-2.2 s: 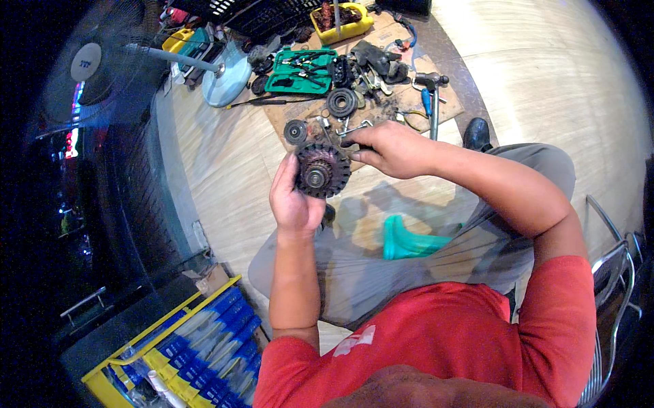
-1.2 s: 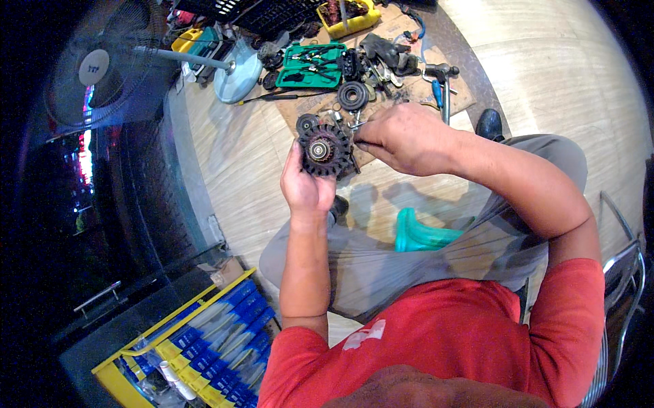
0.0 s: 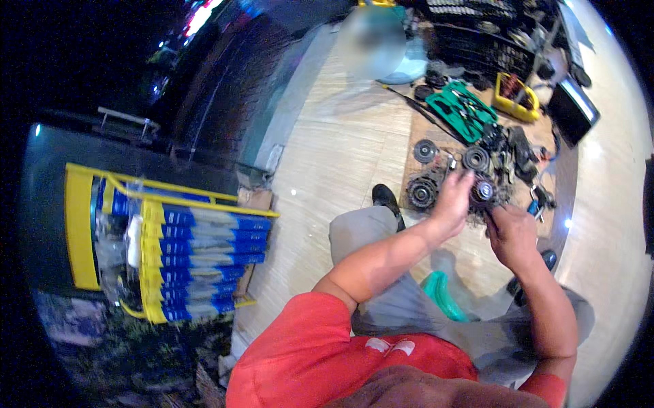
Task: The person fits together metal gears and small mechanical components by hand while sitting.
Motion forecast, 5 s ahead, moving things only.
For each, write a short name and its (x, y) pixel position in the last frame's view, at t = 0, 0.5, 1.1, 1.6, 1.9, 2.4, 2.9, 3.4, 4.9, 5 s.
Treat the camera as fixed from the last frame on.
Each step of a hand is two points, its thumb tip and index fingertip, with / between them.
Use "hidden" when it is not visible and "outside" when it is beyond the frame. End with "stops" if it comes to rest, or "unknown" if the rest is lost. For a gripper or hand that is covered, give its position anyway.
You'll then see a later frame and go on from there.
dark toothed gear-like rotor with shaft: (482, 193) (496, 203) (489, 195) (490, 194) (487, 195) (489, 200) (483, 196) (487, 201) (476, 199) (478, 201)
left hand: (470, 172)/(479, 169) (492, 184)/(496, 179) (480, 176)/(481, 172) (480, 174)/(481, 172) (477, 177)/(480, 171) (483, 179)/(482, 173) (473, 175)/(480, 174) (480, 181)/(487, 175) (467, 174)/(478, 169) (467, 175)/(479, 171)
right hand: (490, 220)/(498, 223) (518, 195)/(518, 199) (506, 207)/(509, 206) (510, 203)/(513, 202) (497, 213)/(503, 214) (513, 199)/(516, 201) (498, 213)/(504, 213) (511, 207)/(515, 206) (507, 197)/(510, 195) (506, 199)/(510, 196)

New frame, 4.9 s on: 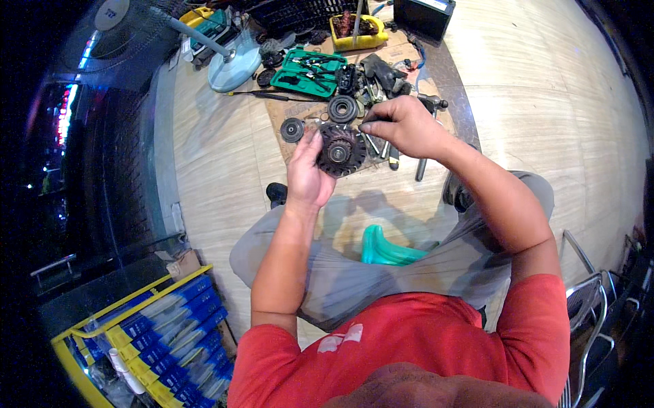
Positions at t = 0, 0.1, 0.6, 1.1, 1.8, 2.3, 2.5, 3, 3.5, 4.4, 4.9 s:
dark toothed gear-like rotor with shaft: (340, 150) (344, 151) (328, 148) (337, 145) (343, 156) (323, 142) (324, 147) (336, 152) (328, 147) (338, 152) (327, 152)
small thin dark metal strip: (361, 125) (361, 126) (350, 151) (359, 131) (360, 127) (362, 125) (362, 125) (364, 123) (365, 127) (367, 135) hidden
left hand: (316, 134)/(326, 121) (316, 134)/(328, 123) (302, 136)/(320, 126) (311, 131)/(324, 121) (318, 135)/(331, 126) (297, 131)/(318, 121) (297, 134)/(320, 125) (309, 134)/(328, 125) (303, 134)/(321, 127) (314, 134)/(328, 127) (301, 138)/(321, 129)
right hand: (366, 130)/(370, 126) (366, 133)/(371, 127) (359, 161)/(364, 156) (364, 139)/(371, 132) (366, 132)/(372, 128) (363, 172)/(366, 169) (361, 179)/(362, 175) (371, 131)/(379, 125) (371, 160)/(372, 155) (379, 140)/(382, 134) (364, 167)/(366, 159)

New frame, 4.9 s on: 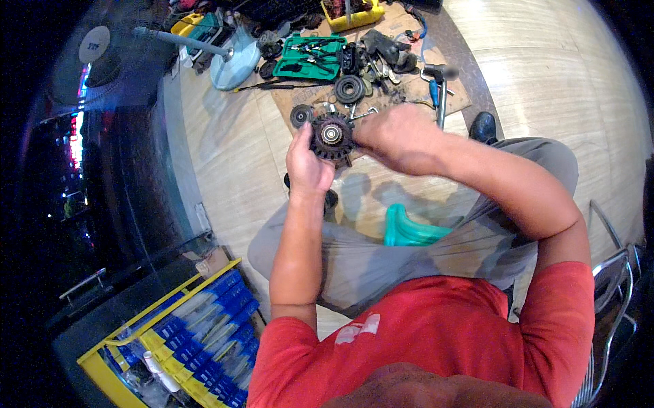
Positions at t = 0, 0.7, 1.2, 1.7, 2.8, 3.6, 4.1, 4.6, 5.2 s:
dark toothed gear-like rotor with shaft: (332, 136) (334, 132) (343, 138) (332, 128) (337, 134) (362, 157) (328, 132) (356, 156) (334, 136)
small thin dark metal strip: hidden hidden (369, 106) hidden hidden (371, 124) (373, 104) (375, 83) (383, 61)
left hand: (303, 125)/(323, 113) (307, 122)/(322, 112) (314, 122)/(329, 110) (305, 119)/(321, 109) (310, 122)/(326, 113) (345, 131)/(355, 125) (296, 125)/(317, 113) (330, 130)/(344, 121) (311, 124)/(324, 121)
right hand: (368, 148)/(369, 139) (369, 154)/(367, 150) (376, 111)/(380, 100) (375, 132)/(374, 127) (377, 138)/(377, 133) (383, 129)/(386, 118) (367, 159)/(366, 154) (381, 92)/(387, 82) (394, 71)/(398, 60)

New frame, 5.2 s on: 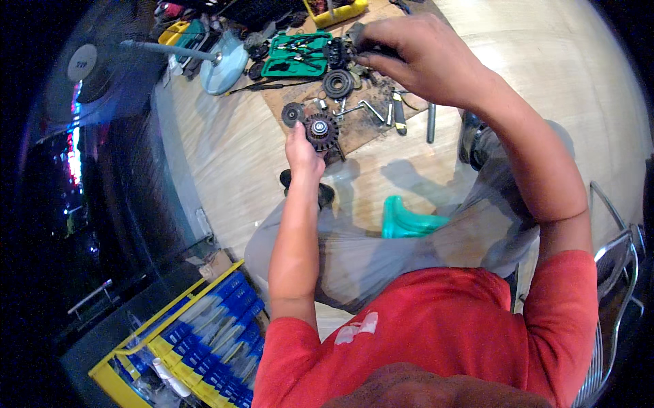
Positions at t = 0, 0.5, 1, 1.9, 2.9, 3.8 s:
dark toothed gear-like rotor with shaft: (321, 132) (352, 136) (356, 124) (350, 126) stops
small thin dark metal strip: (356, 52) (379, 55) (379, 79) (292, 45) (281, 82) (292, 85)
left hand: (298, 122)/(311, 117) (339, 125)/(346, 127) (352, 119)/(346, 121) (268, 74)/(277, 55) (258, 81)/(263, 72) (269, 78)/(273, 74)
right hand: (368, 61)/(371, 49) (398, 57)/(403, 54) (393, 77)/(399, 75) (300, 49)/(312, 43) (302, 91)/(313, 84) (313, 96)/(322, 89)

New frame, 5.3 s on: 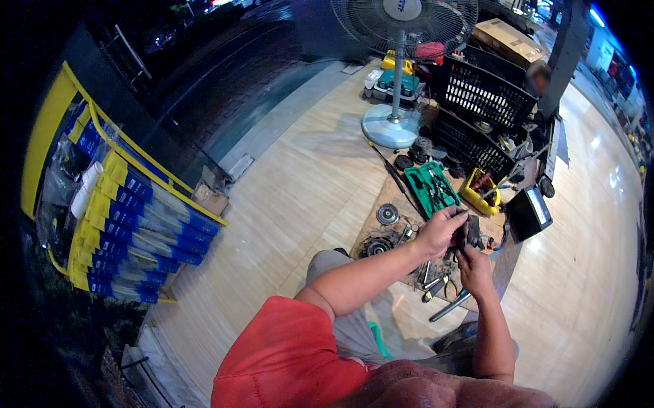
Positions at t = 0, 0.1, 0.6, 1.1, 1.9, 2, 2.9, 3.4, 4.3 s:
small thin dark metal strip: (463, 231) (462, 232) (465, 235) (469, 256) (471, 243) (468, 242) (457, 236) (461, 236) (463, 233)
left hand: (465, 214)/(470, 216) (465, 216)/(471, 218) (468, 223)/(471, 226) (464, 260)/(460, 259) (466, 246)/(462, 246) (465, 241)/(461, 242) (456, 232)/(456, 236) (458, 231)/(460, 236) (458, 224)/(462, 226)
right hand: (459, 254)/(464, 258) (458, 255)/(464, 258) (462, 259)/(467, 258) (470, 260)/(476, 260) (475, 247)/(478, 250) (471, 247)/(475, 251) (457, 250)/(461, 250) (457, 251)/(462, 249) (460, 246)/(468, 246)

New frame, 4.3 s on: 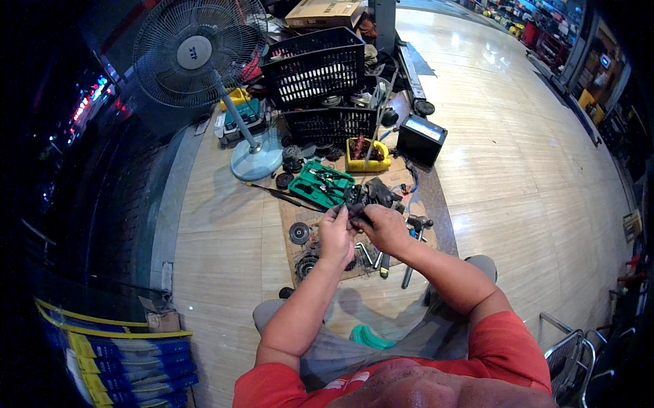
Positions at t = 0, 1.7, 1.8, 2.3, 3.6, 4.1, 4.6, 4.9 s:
small thin dark metal strip: (353, 211) (370, 220) (368, 220) (368, 217) (347, 227) stops
left hand: (343, 207)/(348, 206) (366, 224)/(370, 227) (366, 225)/(369, 228) (363, 227)/(366, 229) (333, 205)/(337, 199) (328, 205)/(332, 200) (319, 202)/(324, 198) (324, 204)/(331, 200)
right hand: (358, 223)/(367, 217) (384, 225)/(383, 222) (384, 224)/(383, 221) (376, 219)/(382, 214) (351, 233)/(350, 224) (351, 231)/(350, 225) (351, 232)/(352, 228) (354, 233)/(356, 227)

